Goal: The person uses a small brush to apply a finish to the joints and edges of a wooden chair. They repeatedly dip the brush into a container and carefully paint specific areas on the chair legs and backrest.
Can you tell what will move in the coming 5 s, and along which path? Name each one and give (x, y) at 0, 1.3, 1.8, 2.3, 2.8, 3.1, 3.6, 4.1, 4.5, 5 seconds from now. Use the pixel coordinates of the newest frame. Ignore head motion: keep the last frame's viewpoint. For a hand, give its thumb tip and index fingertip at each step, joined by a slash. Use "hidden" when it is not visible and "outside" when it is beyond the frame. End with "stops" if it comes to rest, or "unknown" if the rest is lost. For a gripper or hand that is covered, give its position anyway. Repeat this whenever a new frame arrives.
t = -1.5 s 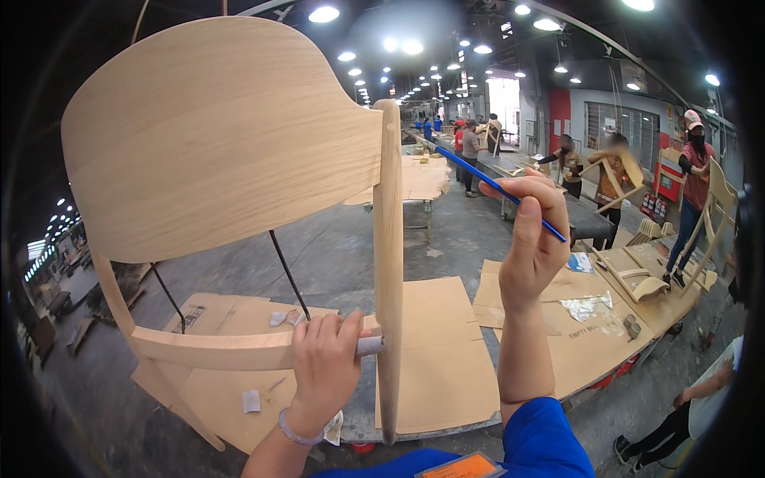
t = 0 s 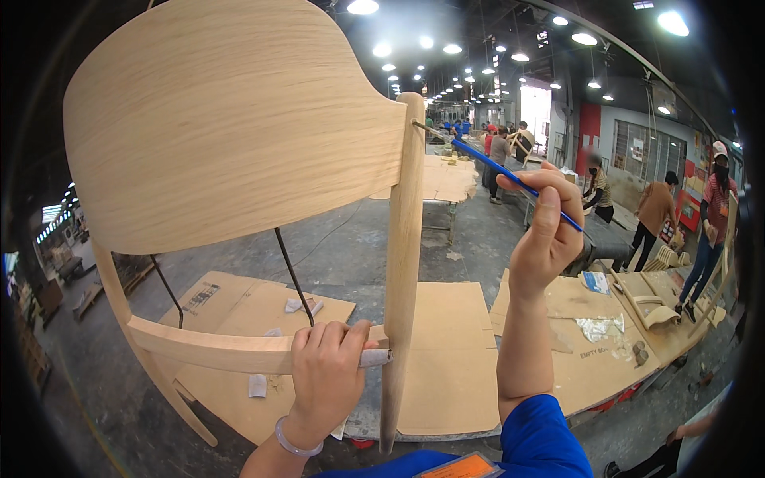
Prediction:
small blue paintbrush: (502, 171) (453, 155) (432, 154) (413, 155) (393, 154) (382, 156) (364, 160) (351, 164) (341, 166) (373, 175)
rolled grey sandpaper: hidden (350, 347) (340, 339) (333, 333) (321, 332) (316, 328) (306, 327) (300, 325) (294, 323) (284, 321)
wooden chair back frame: hidden (224, 194) (219, 195) (215, 197) (206, 201) (203, 202) (197, 206) (191, 209) (189, 212) (181, 217)
right hand: (549, 189)/(526, 176) (501, 170)/(477, 160) (479, 165)/(457, 159) (458, 163)/(434, 154) (434, 162)/(414, 156) (422, 164)/(402, 161) (400, 167)/(382, 163) (384, 169)/(368, 166) (371, 169)/(356, 166) (370, 153)/(357, 147)

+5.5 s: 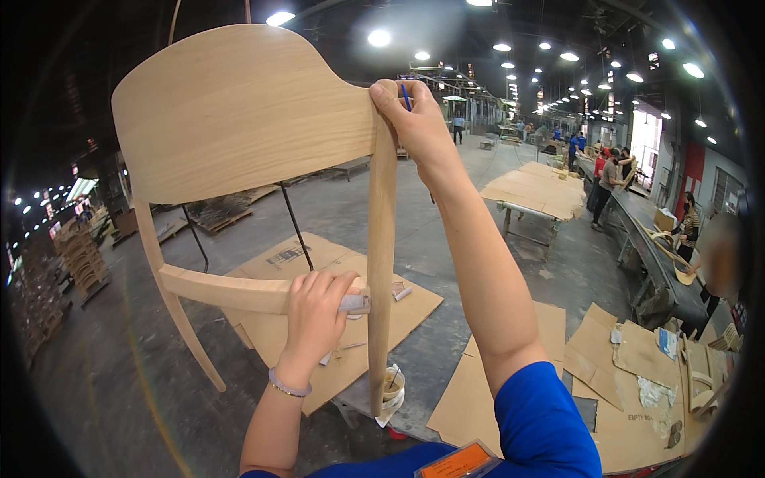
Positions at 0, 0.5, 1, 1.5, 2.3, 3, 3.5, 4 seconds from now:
small blue paintbrush: (409, 105) (427, 170) (361, 283) (436, 214) (347, 268) (394, 127) (385, 132) (377, 128)
rolled grey sandpaper: (354, 304) (330, 282) (301, 267) (399, 194) (307, 279) (332, 117) (320, 141) (312, 139)
wooden chair back frame: (253, 161) (240, 156) (254, 148) (233, 171) (213, 172) (220, 177) (223, 183) (217, 190)
left hand: (348, 295)/(354, 278) (330, 277)/(337, 255) (323, 251)/(328, 227) (335, 275)/(332, 264) (301, 272)/(299, 271) (347, 277)/(317, 285) (338, 285)/(313, 290) (330, 287)/(304, 293)
right hand: (372, 83)/(384, 91) (395, 162)/(400, 169) (323, 284)/(327, 267) (402, 209)/(406, 194) (312, 282)/(313, 270) (361, 120)/(339, 111) (341, 142)/(320, 136) (334, 144)/(313, 136)

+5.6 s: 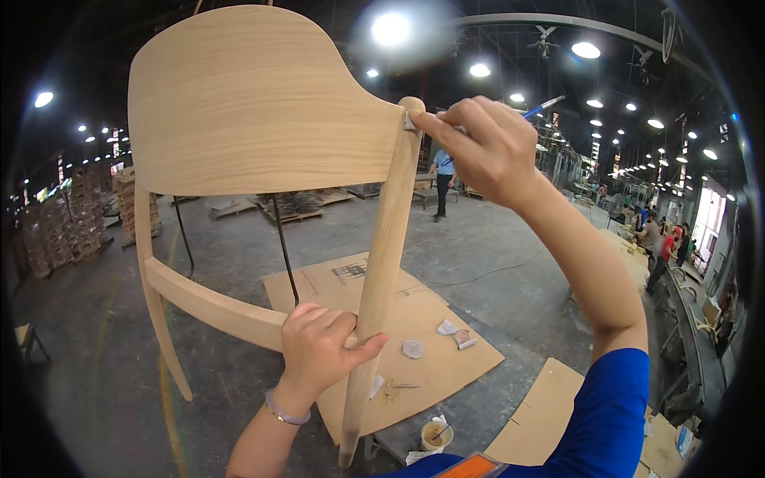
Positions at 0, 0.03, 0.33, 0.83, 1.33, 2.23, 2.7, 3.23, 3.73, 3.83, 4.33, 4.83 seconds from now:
small blue paintbrush: (516, 119) (515, 123) (501, 122) (494, 120) (480, 341) (430, 330) (251, 289) (120, 178) (102, 187) (104, 195) (74, 204) (333, 430)
rolled grey sandpaper: (414, 122) (411, 126) (399, 129) (396, 123) (411, 335) (410, 323) (177, 262) (58, 155) (55, 164) (58, 171) (29, 185) (311, 427)
wooden chair back frame: (261, 167) (260, 168) (252, 163) (247, 161) (232, 153) (170, 174) (168, 165) (189, 163) (185, 160) (187, 161) (188, 161) (143, 177)
left hand: (384, 337)/(346, 338) (383, 337)/(346, 338) (382, 328)/(343, 329) (378, 320)/(344, 319) (358, 265)/(340, 247) (157, 350)/(147, 349) (173, 376)/(145, 342) (181, 368)/(163, 351) (174, 365)/(154, 345) (175, 364)/(155, 345) (173, 360)/(154, 342) (174, 396)/(168, 391)
right hand: (440, 146)/(422, 130) (439, 145)/(421, 128) (428, 134)/(404, 123) (417, 141)/(399, 119) (424, 334)/(416, 323) (414, 325)/(415, 318) (198, 263)/(177, 243) (68, 172)/(68, 164) (59, 184)/(62, 171) (59, 183)/(65, 169) (35, 197)/(37, 186) (310, 426)/(318, 426)

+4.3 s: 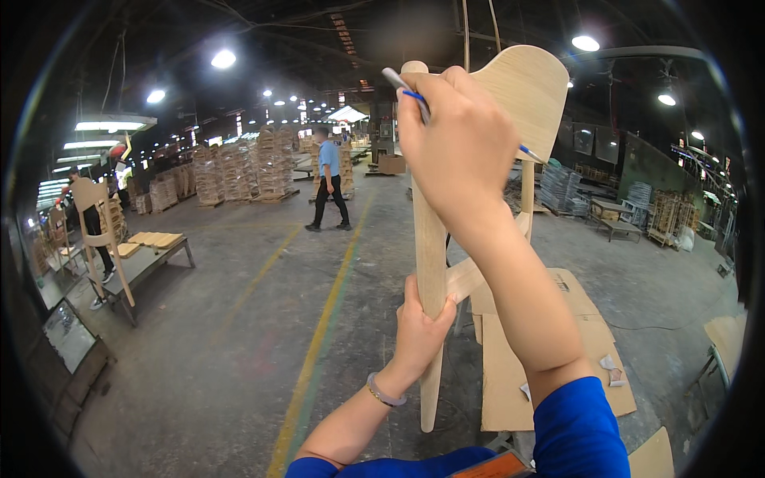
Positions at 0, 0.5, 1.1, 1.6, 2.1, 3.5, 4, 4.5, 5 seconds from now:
small blue paintbrush: (478, 127) (525, 405) outside hidden hidden hidden hidden hidden hidden
rolled grey sandpaper: (398, 82) (508, 397) outside hidden hidden hidden hidden hidden hidden
wooden chair back frame: (508, 139) (447, 133) hidden hidden hidden hidden hidden hidden hidden
left hand: (452, 296)/(433, 277) (383, 335)/(374, 329) outside unknown
right hand: (408, 97)/(412, 89) (508, 397)/(514, 399) outside unknown

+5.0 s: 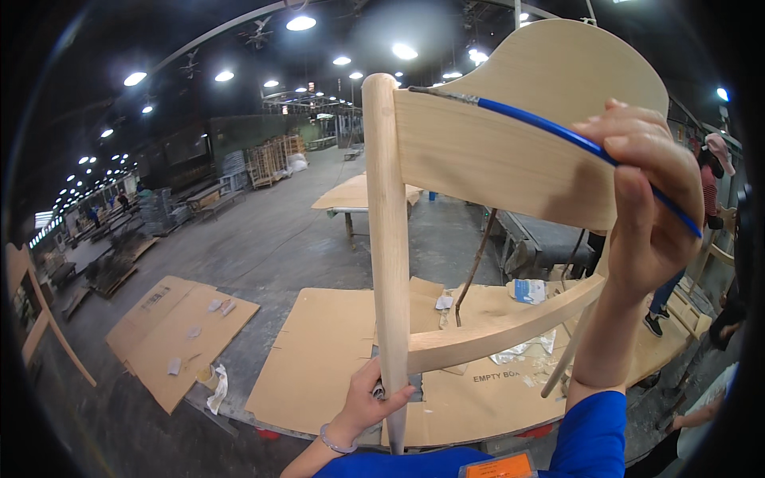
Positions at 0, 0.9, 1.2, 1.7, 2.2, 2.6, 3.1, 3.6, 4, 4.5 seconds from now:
small blue paintbrush: (562, 133) (440, 85) (435, 89) (434, 107) (434, 114) (422, 115) (406, 117) (388, 119) (376, 123) (355, 125)
rolled grey sandpaper: (379, 391) (358, 295) (357, 289) (357, 355) (362, 387) (363, 396) (358, 400) (353, 400) (349, 400) (340, 403)
wooden chair back frame: (520, 191) (486, 164) (478, 164) (458, 168) (450, 180) (441, 179) (423, 181) (412, 182) (404, 184) (388, 187)
left hand: (411, 388)/(402, 369) (378, 295)/(376, 285) (377, 287)/(375, 282) (385, 352)/(377, 330) (390, 381)/(380, 359) (389, 390)/(375, 359) (382, 391)/(370, 372) (378, 392)/(365, 374) (374, 392)/(362, 375) (363, 394)/(352, 379)
right hand: (623, 173)/(613, 137) (462, 81)/(453, 74) (442, 87)/(439, 80) (444, 106)/(448, 100) (457, 115)/(453, 104) (450, 117)/(449, 108) (432, 119)/(430, 113) (408, 122)/(407, 110) (400, 120)/(397, 112) (377, 123)/(372, 114)

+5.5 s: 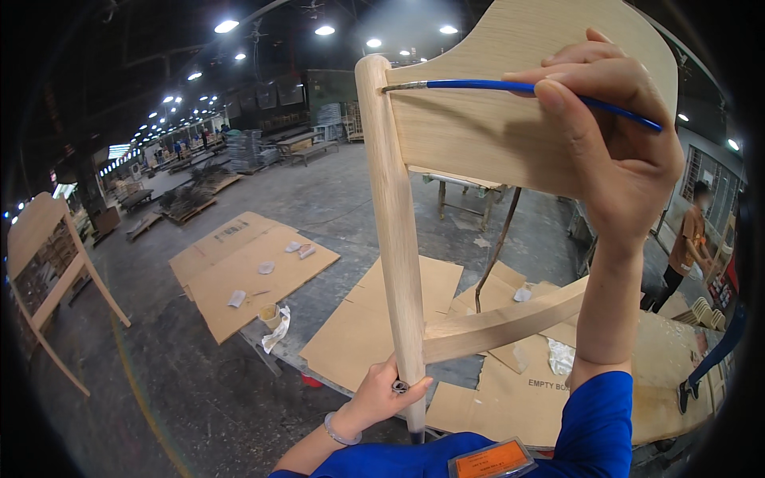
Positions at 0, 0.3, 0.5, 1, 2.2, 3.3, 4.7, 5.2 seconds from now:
small blue paintbrush: (528, 87) (522, 85) (510, 85) (486, 80) (446, 76) (410, 68) (625, 399) hidden
rolled grey sandpaper: (400, 387) (397, 390) (393, 391) (387, 388) hidden (364, 386) (303, 360) (300, 377)
wooden chair back frame: (520, 167) (513, 168) (506, 168) (496, 166) hidden (454, 158) (395, 138) (382, 140)
left hand: (428, 384)/(417, 355) (424, 384)/(413, 370) (421, 385)/(410, 370) (416, 384)/(404, 368) unknown
right hand: (548, 95)/(547, 83) (539, 95)/(541, 80) (527, 94)/(529, 79) (502, 89)/(505, 78) (463, 77)/(462, 77) (456, 65)/(448, 58) unknown

